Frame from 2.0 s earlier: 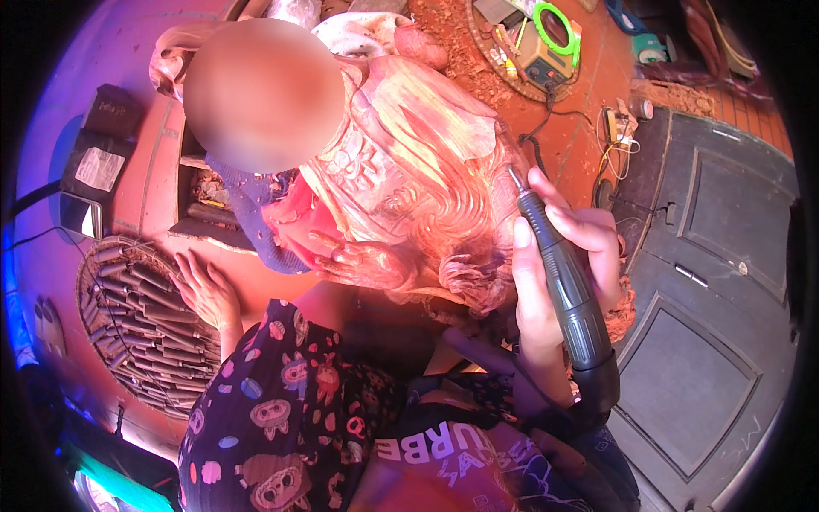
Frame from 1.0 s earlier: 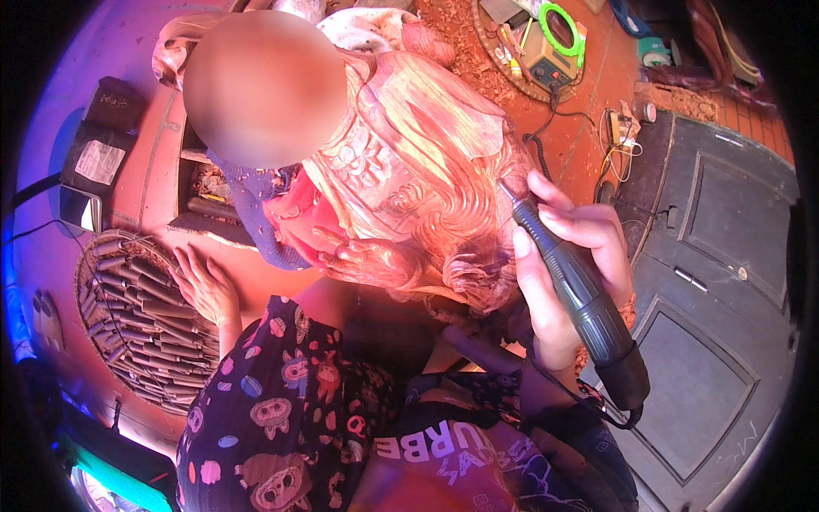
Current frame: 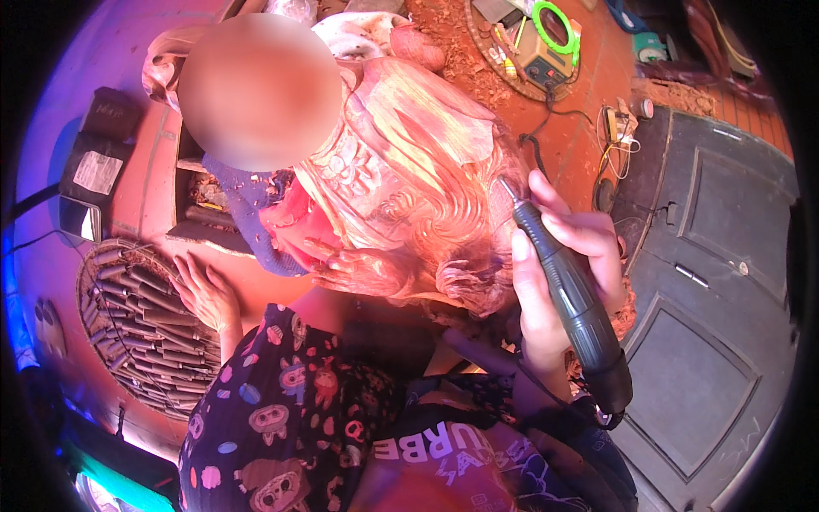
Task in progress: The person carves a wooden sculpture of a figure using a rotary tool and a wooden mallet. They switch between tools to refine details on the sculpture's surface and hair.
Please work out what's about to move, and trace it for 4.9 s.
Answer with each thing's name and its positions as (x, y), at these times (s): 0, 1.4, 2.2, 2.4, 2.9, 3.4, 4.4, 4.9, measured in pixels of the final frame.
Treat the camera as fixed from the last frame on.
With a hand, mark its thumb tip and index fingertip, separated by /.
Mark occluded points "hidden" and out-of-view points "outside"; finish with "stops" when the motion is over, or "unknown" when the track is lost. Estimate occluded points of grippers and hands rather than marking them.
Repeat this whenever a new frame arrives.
dark green rotary tool: (572, 297) (613, 370) (546, 389) (458, 301) (165, 189) (486, 17) (613, 149) (596, 156)
thin metal carving bit: (507, 187) (623, 254) (346, 103) (160, 76) hidden hidden hidden hidden
left hand: (206, 266)/(185, 252) (523, 399)/(512, 358) (545, 301)/(561, 301) (98, 124)/(278, 56) unknown
right hand: (517, 241)/(547, 222) (589, 302)/(634, 330) (537, 347)/(598, 330) (635, 128)/(641, 124) (542, 78)/(550, 76) outside/(541, 25) (608, 202)/(569, 149) (570, 218)/(562, 164)

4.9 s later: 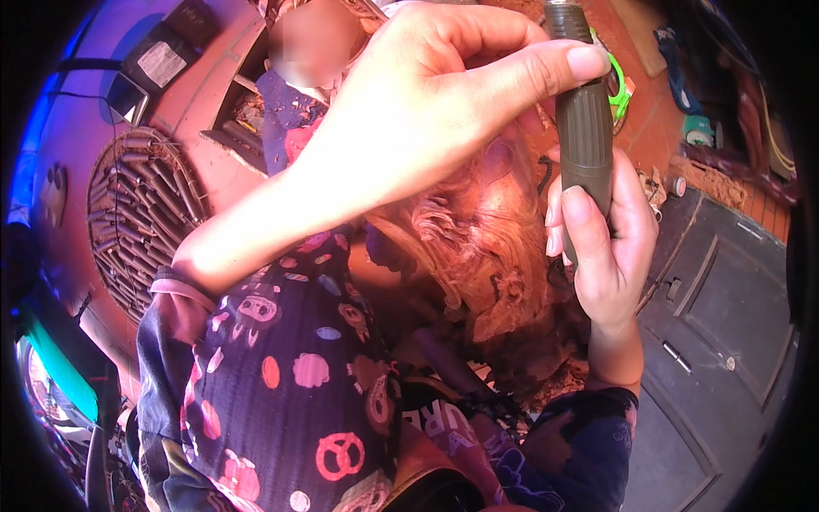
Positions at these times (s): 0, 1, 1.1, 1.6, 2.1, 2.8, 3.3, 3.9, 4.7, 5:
dark green rotary tool: (584, 128) (557, 120) (561, 117) (608, 135) (575, 120) (502, 118) (499, 125) (533, 112) (506, 123) (506, 121)
left hand: (591, 69)/(569, 114) (606, 179)/(482, 143) (611, 160)/(497, 142) (633, 179)/(537, 183) outside unknown
right hand: (556, 191)/(561, 150) (517, 203)/(569, 140) (519, 190)/(580, 133) (591, 234)/(551, 173) (564, 185)/(553, 148) (499, 171)/(493, 152) (499, 184)/(496, 148) (531, 159)/(512, 155) (509, 178)/(497, 154) (509, 177)/(497, 153)

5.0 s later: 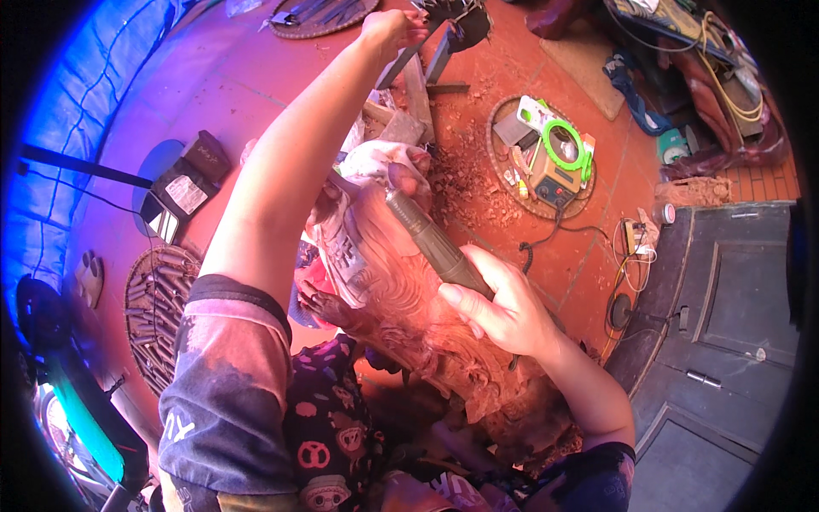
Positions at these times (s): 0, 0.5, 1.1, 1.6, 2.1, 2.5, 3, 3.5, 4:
dark green rotary tool: (438, 247) (438, 249) (467, 236) (481, 228) (475, 237) (497, 229) (561, 195) (482, 224) (348, 236)
rotary bit with brown sanding head: hidden hidden (365, 96) (410, 140) (411, 152) (448, 121) (543, 63) (395, 79) (281, 119)
left hand: (414, 17)/(417, 14) (418, 14)/(418, 12) (335, 65)/(360, 74) (386, 107)/(415, 120) (391, 112)/(417, 124) (453, 178)/(484, 142) (570, 186)/(572, 212) (376, 87)/(445, 96) (264, 142)/(317, 150)
right hand: (442, 292)/(439, 272) (442, 288)/(446, 277) (474, 263)/(457, 266) (490, 269)/(472, 265) (491, 269)/(470, 272) (526, 258)/(482, 273) (525, 253)/(539, 225) (533, 210)/(480, 195) (561, 196)/(575, 189)

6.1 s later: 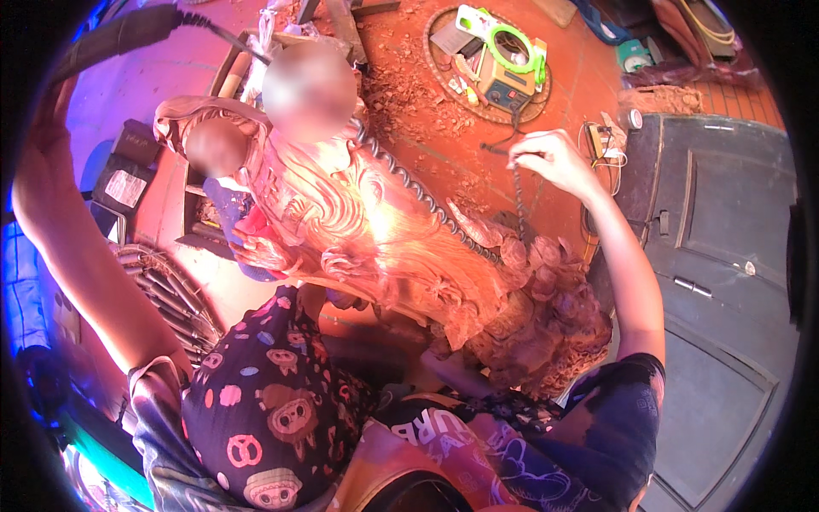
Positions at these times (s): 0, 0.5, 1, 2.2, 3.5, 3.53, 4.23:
dark green rotary tool: hidden hidden (116, 105) (522, 168) (481, 171) (482, 171) (487, 182)
rotary bit with brown sanding head: hidden hidden hidden (425, 147) (415, 224) (416, 225) (409, 233)
right hand: (519, 172)/(512, 166) (558, 221)/(550, 222) (541, 65)/(533, 43) (515, 208)/(487, 136) (481, 179)/(463, 159) (480, 182)/(464, 159) (477, 208)/(478, 170)

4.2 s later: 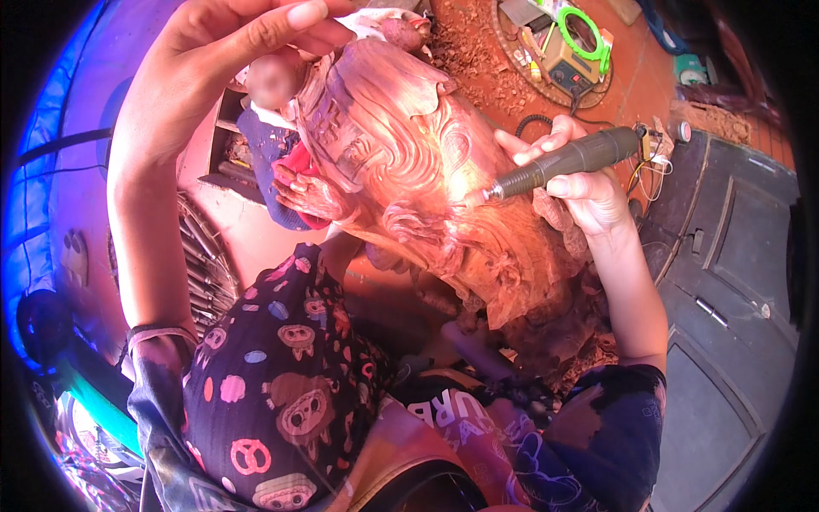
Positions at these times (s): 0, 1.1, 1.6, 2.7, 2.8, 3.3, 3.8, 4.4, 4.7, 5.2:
dark green rotary tool: (567, 161) (580, 174) (580, 176) (588, 190) (589, 191) (599, 198) (600, 211) (577, 199) (564, 179) (577, 194)
rotary bit with brown sanding head: (475, 198) (480, 197) (480, 197) (493, 191) (497, 183) (485, 168) (484, 183) (451, 185) (442, 199) (448, 196)
left hand: (302, 11)/(335, 11) (304, 30)/(331, 31) (304, 30)/(331, 33) (276, 87)/(301, 85) (276, 90)/(301, 87) (282, 86)/(308, 84) (277, 97)/(303, 96) (272, 92)/(298, 87) stops
right hand: (552, 186)/(560, 147) (554, 195)/(572, 156) (556, 196)/(573, 155) (557, 215)/(574, 174) (560, 212)/(577, 171) (551, 229)/(560, 158) (521, 202)/(556, 177) (488, 194)/(513, 180) (475, 195)/(498, 184) (487, 196)/(512, 180)

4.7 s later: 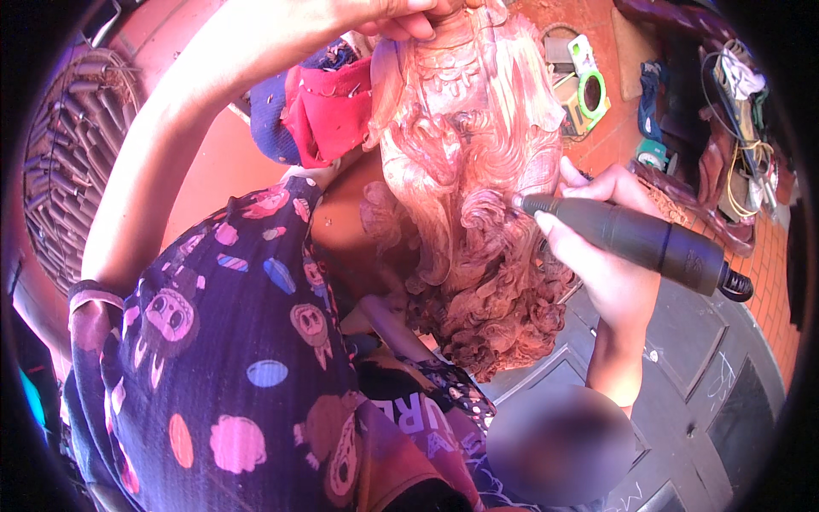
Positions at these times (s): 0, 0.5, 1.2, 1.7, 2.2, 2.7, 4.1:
dark green rotary tool: (630, 239) (627, 249) (616, 253) (616, 245) (619, 257) (626, 250) (608, 243)
left hand: (438, 1)/(441, 12) (423, 2)/(434, 14) (422, 5)/(430, 17) (416, 8)/(424, 19) (418, 8)/(426, 22) (417, 4)/(423, 19) (402, 14)/(410, 19)

